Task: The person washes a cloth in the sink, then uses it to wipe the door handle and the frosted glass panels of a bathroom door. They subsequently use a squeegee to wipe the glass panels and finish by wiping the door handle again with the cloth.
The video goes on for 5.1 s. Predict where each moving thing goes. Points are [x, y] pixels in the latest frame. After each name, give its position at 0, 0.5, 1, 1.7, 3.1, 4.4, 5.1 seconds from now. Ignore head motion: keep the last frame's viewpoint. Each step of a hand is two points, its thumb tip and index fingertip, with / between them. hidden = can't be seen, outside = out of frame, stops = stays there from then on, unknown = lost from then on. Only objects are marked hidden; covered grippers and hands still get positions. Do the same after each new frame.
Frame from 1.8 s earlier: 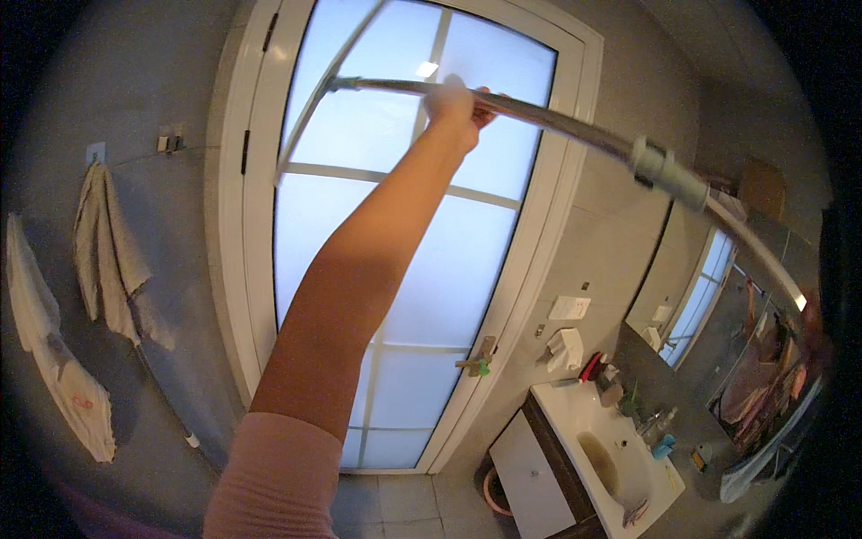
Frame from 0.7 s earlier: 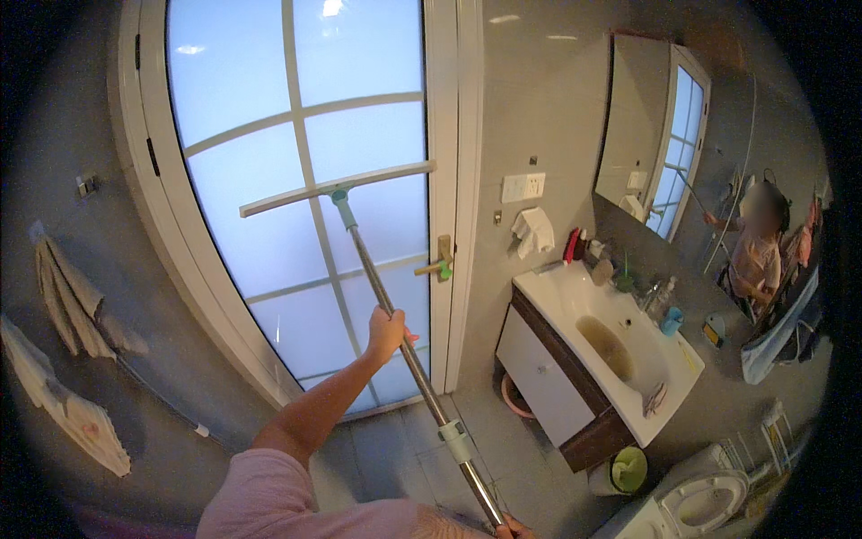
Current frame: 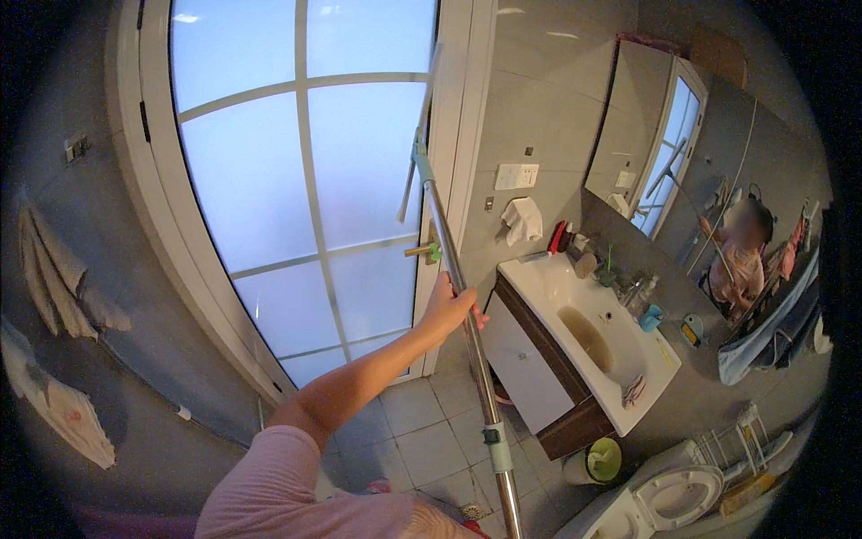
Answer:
long-handled metal squeegee: [470, 323] [469, 317] [460, 351] [451, 377] [404, 394] [381, 392] [383, 373]
left hand: [474, 290]/[463, 285] [474, 290]/[468, 291] [465, 326]/[459, 323] [456, 346]/[449, 342] [402, 363]/[395, 369] [376, 355]/[371, 359] [375, 328]/[368, 331]
right hand: outside outside outside outside outside/[496, 524] outside/[493, 538] outside

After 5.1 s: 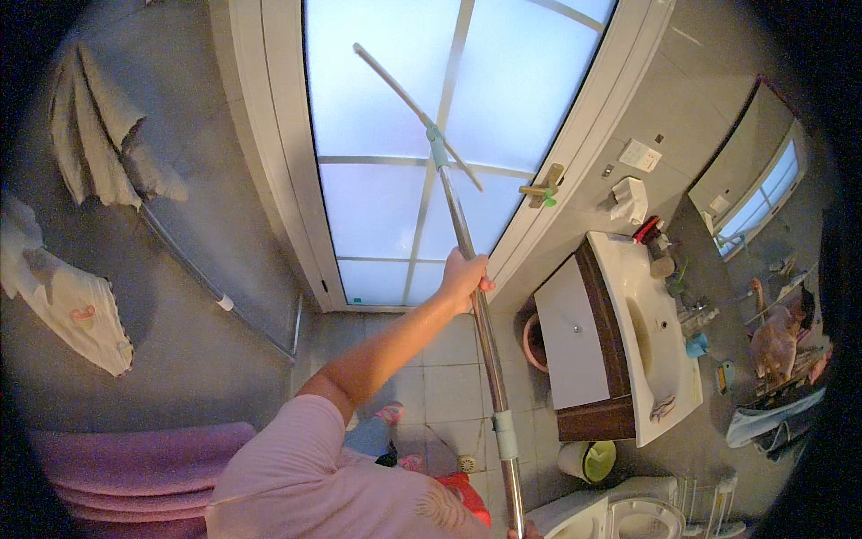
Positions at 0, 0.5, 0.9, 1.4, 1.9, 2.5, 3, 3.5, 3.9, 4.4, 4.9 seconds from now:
long-handled metal squeegee: [481, 313] [452, 334] [451, 336] [436, 289] [430, 286] [439, 329] [408, 308] [429, 340] [424, 358] [418, 377] [413, 384]
left hand: [484, 260]/[475, 262] [451, 277]/[440, 287] [443, 282]/[433, 298] [416, 233]/[411, 247] [404, 230]/[398, 248] [432, 288]/[426, 294] [393, 264]/[386, 275] [430, 310]/[426, 308] [426, 329]/[420, 326] [419, 351]/[415, 347] [412, 358]/[407, 356]
right hand: [507, 537]/[514, 528] [496, 529]/[514, 521] outside/[553, 525] [599, 496]/[603, 469] [579, 482]/[582, 454] [526, 499]/[530, 489] [521, 477]/[526, 470] [481, 487]/[485, 476] [455, 476]/[460, 467] [432, 482]/[434, 476] [421, 474]/[427, 468]

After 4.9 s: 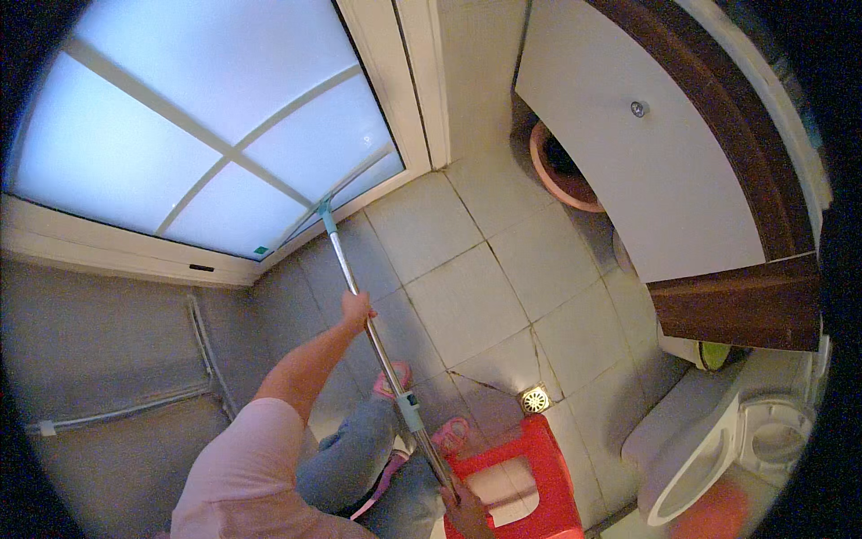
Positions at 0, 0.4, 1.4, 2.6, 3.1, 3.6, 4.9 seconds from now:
long-handled metal squeegee: [376, 342] [381, 344] [382, 392] outside [494, 487] [446, 393] [341, 313]
small pinkish patterned cloth: hidden hidden hidden hidden [812, 294] [617, 106] [285, 251]
left hand: [365, 293]/[359, 293] [369, 293]/[366, 294] [392, 360]/[387, 358] outside outside/[612, 533] [554, 446]/[565, 424] [354, 354]/[358, 343]
right hand: [444, 493]/[452, 476] [435, 478]/[439, 466] outside outside [807, 282]/[817, 263] [601, 81]/[574, 68] [284, 271]/[275, 268]

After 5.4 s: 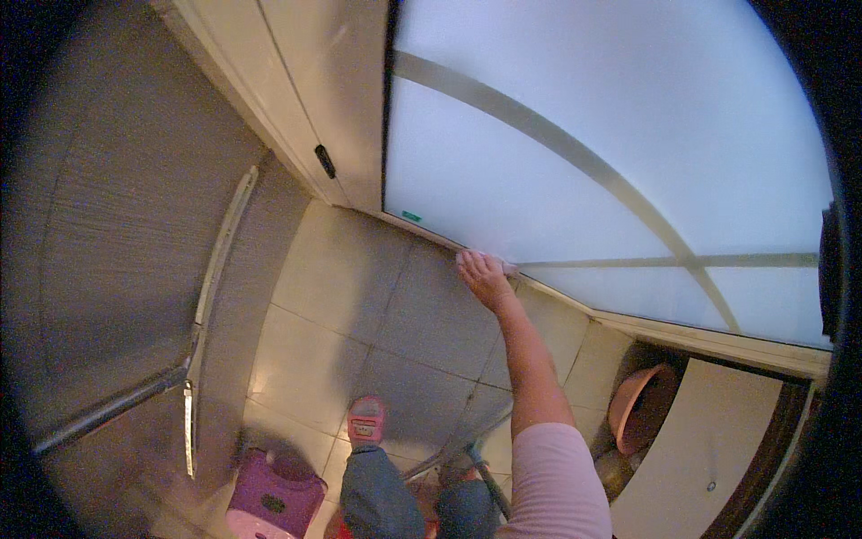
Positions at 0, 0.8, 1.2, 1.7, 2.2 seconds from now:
long-handled metal squeegee: [494, 492] [521, 494] [541, 520] outside outside
small pinkish patterned cloth: [493, 264] [588, 318] [559, 402] outside outside
left hand: [497, 521]/[506, 511] [548, 526]/[558, 516] outside outside unknown
right hand: [471, 278]/[461, 259] [579, 326]/[580, 315] [562, 397]/[565, 382] outside outside

